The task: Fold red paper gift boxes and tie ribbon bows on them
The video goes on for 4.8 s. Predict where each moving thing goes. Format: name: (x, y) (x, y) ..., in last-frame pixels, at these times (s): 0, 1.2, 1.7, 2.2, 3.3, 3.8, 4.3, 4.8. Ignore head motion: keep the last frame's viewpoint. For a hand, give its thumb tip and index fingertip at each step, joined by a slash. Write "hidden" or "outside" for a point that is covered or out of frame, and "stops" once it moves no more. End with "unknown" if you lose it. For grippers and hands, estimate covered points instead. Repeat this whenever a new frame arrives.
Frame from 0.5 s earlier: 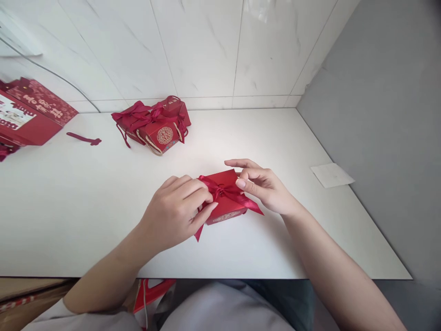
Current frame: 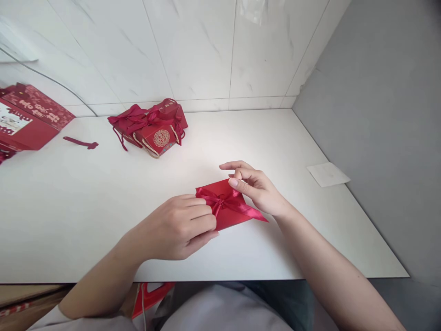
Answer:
red paper gift box with ribbon bow: (225, 204) (219, 198) (221, 198) (220, 199) (219, 196) (219, 195) (224, 196) (224, 197)
left hand: (212, 228)/(204, 237) (215, 190)/(219, 190) (212, 193)/(217, 194) (212, 192)/(217, 193) (206, 177)/(200, 184) (205, 177)/(198, 187) (209, 183)/(201, 190) (212, 184)/(206, 193)
right hand: (229, 180)/(238, 195) (230, 189)/(235, 197) (231, 179)/(243, 192) (231, 174)/(241, 191) (243, 200)/(244, 215) (245, 201)/(245, 217) (252, 201)/(260, 213) (241, 174)/(237, 179)

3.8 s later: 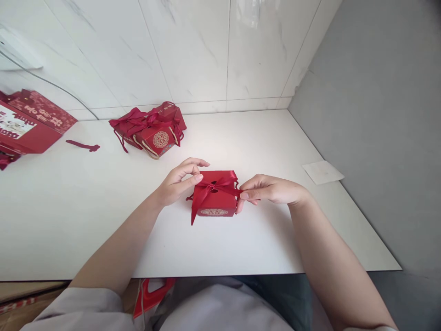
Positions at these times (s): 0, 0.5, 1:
left hand: (202, 176)/(196, 185) (206, 182)/(198, 189) (208, 182)/(203, 191)
right hand: (240, 198)/(241, 213) (247, 197)/(255, 209) (235, 171)/(232, 177)

